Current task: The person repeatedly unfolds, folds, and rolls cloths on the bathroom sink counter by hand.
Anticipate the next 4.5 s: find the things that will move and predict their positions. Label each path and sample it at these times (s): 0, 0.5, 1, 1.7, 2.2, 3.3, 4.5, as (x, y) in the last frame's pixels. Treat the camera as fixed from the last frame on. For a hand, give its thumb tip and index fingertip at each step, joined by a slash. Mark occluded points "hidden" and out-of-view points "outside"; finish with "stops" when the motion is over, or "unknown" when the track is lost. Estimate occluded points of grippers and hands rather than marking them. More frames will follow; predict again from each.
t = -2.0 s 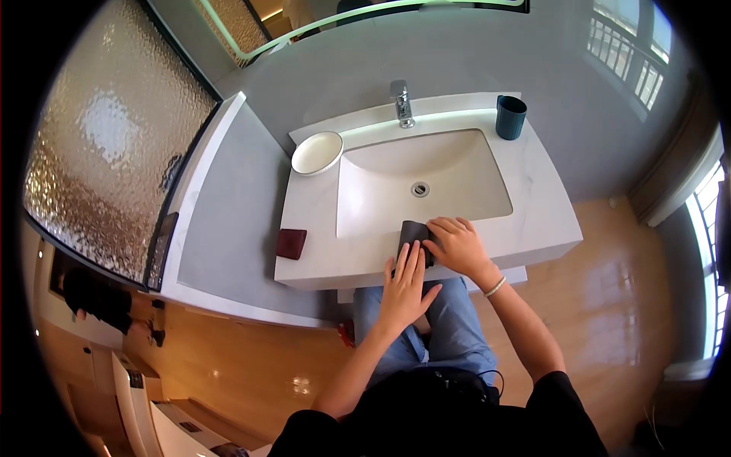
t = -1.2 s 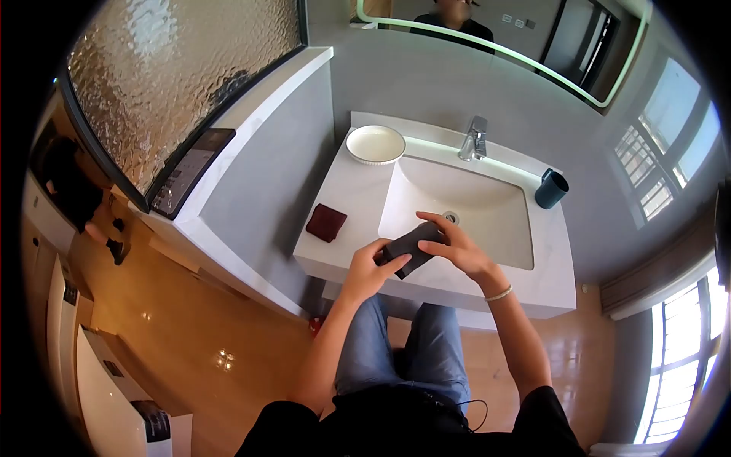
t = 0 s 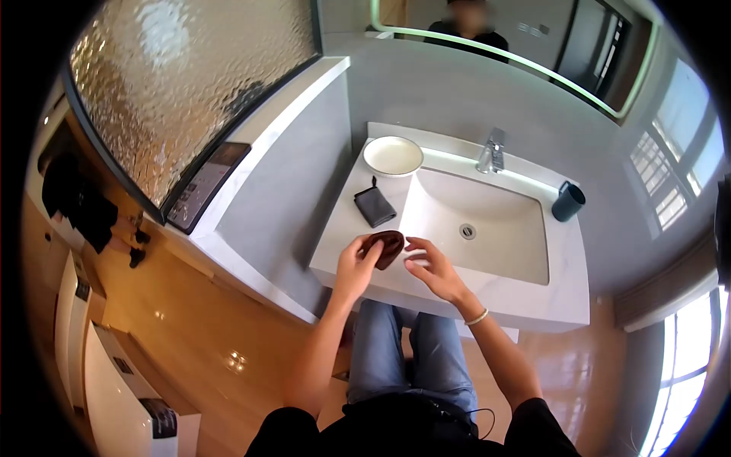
dark red cloth: (385, 247) (514, 273) (542, 281) (520, 274) (473, 288) (488, 247) (484, 307)
left hand: (381, 243)/(381, 238) (497, 252)/(497, 250) (518, 263)/(522, 256) (467, 257)/(467, 252) (438, 287)/(440, 273) (528, 220)/(519, 214) (423, 333)/(420, 327)
right hand: (406, 265)/(408, 241) (543, 287)/(533, 273) (576, 284)/(574, 257) (585, 261)/(574, 268) (503, 307)/(514, 285) (498, 261)/(509, 233) (533, 347)/(533, 344)

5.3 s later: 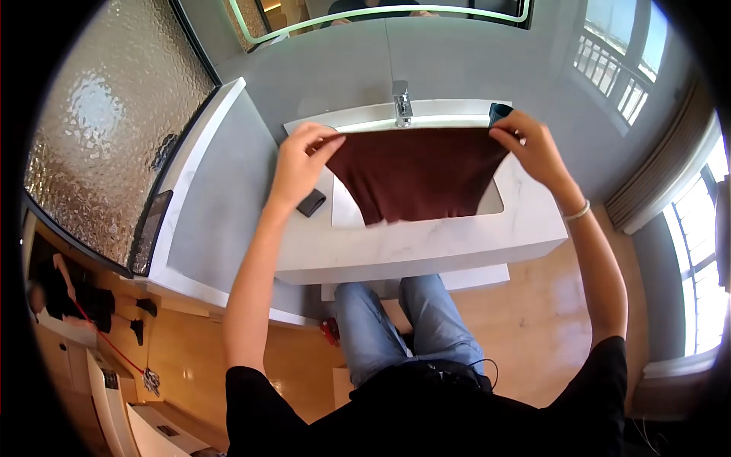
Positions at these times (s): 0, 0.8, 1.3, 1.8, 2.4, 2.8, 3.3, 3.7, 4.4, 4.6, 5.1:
dark red cloth: (416, 173) (419, 255) (420, 246) (421, 244) (416, 238) (417, 235) (415, 235) (415, 223) (413, 235) stops
left hand: (339, 141)/(337, 138) (358, 301)/(356, 297) (362, 237)/(356, 235) (360, 238)/(356, 234) (358, 224)/(357, 217) (357, 211)/(354, 208) (355, 253)/(354, 249) (348, 213)/(345, 209) (351, 257)/(351, 255) (363, 240)/(363, 232) (395, 238)/(385, 214)
right hand: (496, 131)/(498, 130) (503, 284)/(502, 280) (465, 216)/(465, 214) (471, 217)/(470, 214) (469, 202)/(469, 196) (468, 200)/(462, 191) (479, 242)/(478, 239) (480, 204)/(482, 200) (479, 242)/(480, 238) (472, 233)/(472, 227) (447, 240)/(450, 215)

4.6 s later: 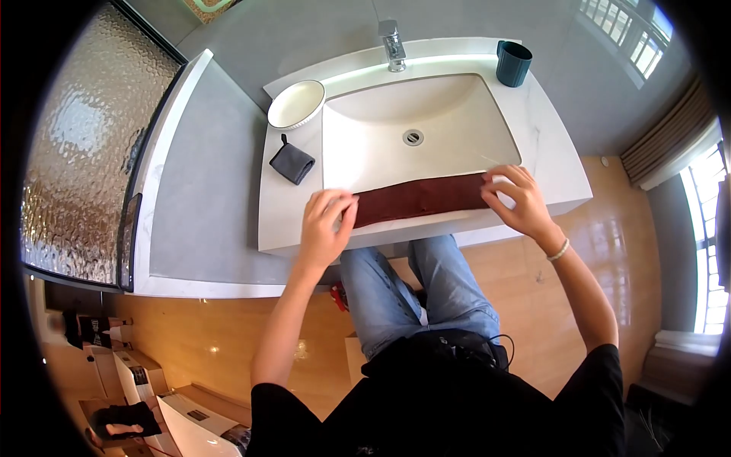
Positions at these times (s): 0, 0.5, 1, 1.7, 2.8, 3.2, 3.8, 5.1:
dark red cloth: (417, 198) (422, 197) (420, 199) (411, 198) (383, 203) (388, 203) (393, 208) (286, 206)
left hand: (357, 210)/(355, 201) (396, 202)/(382, 174) (350, 204)/(339, 203) (398, 191)/(389, 171) (373, 197)/(371, 186) (373, 192)/(372, 182) (414, 212)/(398, 187) (304, 197)/(277, 178)
right hand: (486, 195)/(487, 188) (456, 203)/(459, 172) (488, 182)/(493, 176) (436, 195)/(435, 176) (391, 228)/(384, 217) (396, 234)/(389, 221) (442, 280)/(442, 276) (447, 288)/(446, 286)

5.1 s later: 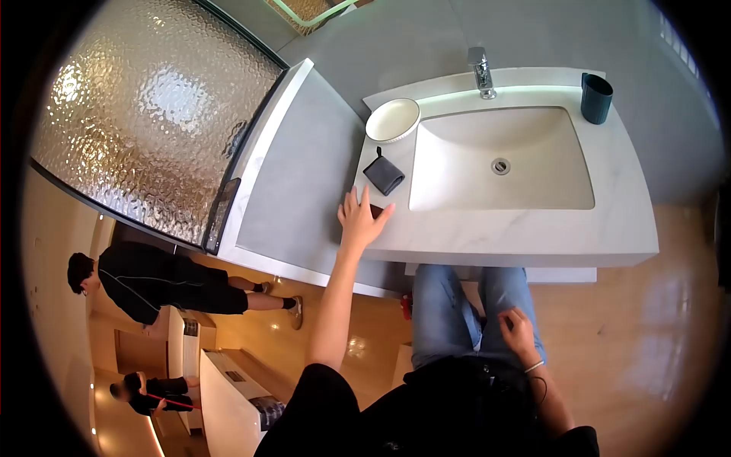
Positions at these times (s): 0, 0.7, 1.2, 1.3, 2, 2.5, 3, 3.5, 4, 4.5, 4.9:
gray and purple cloth with black trim: (384, 175) (452, 215) (525, 249) (531, 253) (540, 248) (586, 250) (521, 261) (489, 207) (446, 237) (493, 172) (486, 250)
left hand: (390, 208)/(367, 186) (445, 192)/(438, 207) (507, 271)/(516, 235) (510, 267)/(520, 240) (502, 276)/(509, 237) (541, 280)/(546, 247) (445, 159)/(450, 160) (388, 133)/(400, 135) (446, 228)/(460, 204) (421, 160)/(427, 159) (427, 278)/(429, 272)
right hand: (503, 319)/(503, 317) (501, 299)/(512, 269) (544, 235)/(532, 219) (549, 236)/(540, 211) (588, 247)/(583, 227) (607, 242)/(590, 232) (634, 221)/(612, 231) (615, 195)/(600, 172) (448, 136)/(465, 157) (572, 108)/(568, 123) (563, 285)/(561, 279)

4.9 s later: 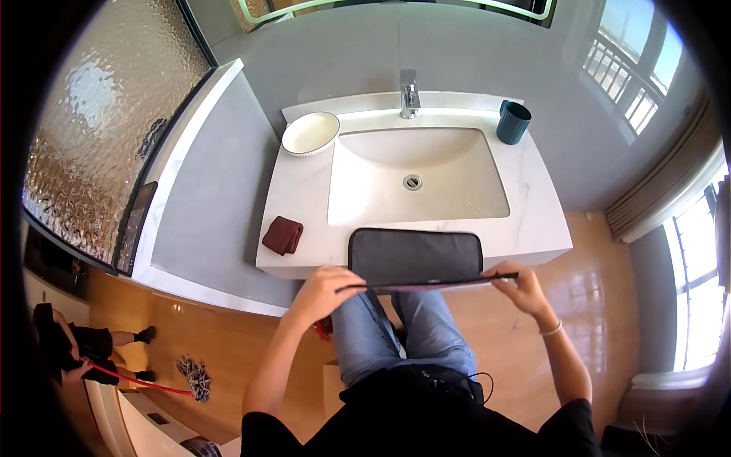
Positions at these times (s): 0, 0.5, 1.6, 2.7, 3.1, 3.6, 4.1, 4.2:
gray and purple cloth with black trim: (416, 258) (421, 231) (413, 255) (405, 253) (404, 237) (399, 237) (390, 236) (390, 236)
left hand: (360, 290)/(361, 284) (349, 198)/(347, 198) (357, 255)/(349, 253) (349, 246)/(343, 237) (357, 215)/(354, 221) (401, 228)/(396, 210) (383, 241)/(376, 219) (384, 239)/(373, 219)
right hand: (493, 282)/(491, 277) (507, 202)/(503, 201) (474, 236)/(479, 232) (460, 229)/(463, 228) (460, 213)/(459, 207) (419, 223)/(420, 202) (420, 256)/(413, 236) (421, 256)/(414, 235)

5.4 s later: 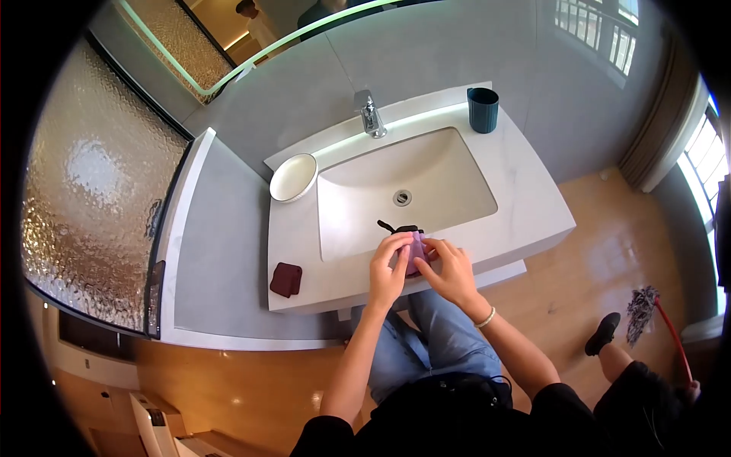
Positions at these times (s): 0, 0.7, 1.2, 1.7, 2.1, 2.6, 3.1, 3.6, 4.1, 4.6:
gray and purple cloth with black trim: (412, 250) (414, 253) (414, 245) (383, 248) (282, 231) (275, 235) stops
dark red cloth: (286, 280) (286, 280) (286, 280) (286, 280) (286, 280) (336, 259) (423, 255) (398, 222) (378, 239) (386, 230)
left hand: (409, 248)/(411, 240) (407, 254)/(404, 235) (419, 232)/(415, 221) (362, 250)/(371, 242) (277, 240)/(266, 239) (332, 252)/(335, 238) (401, 271)/(424, 261) (337, 234)/(348, 201) (368, 208)/(384, 149) (338, 128)/(354, 117)
right hand: (418, 261)/(425, 242) (422, 262)/(422, 243) (418, 259)/(427, 240) (404, 254)/(402, 222) (396, 260)/(395, 257) (376, 278)/(373, 248) (436, 224)/(435, 220) (462, 250)/(451, 198) (404, 231)/(406, 201) (426, 166)/(402, 153)

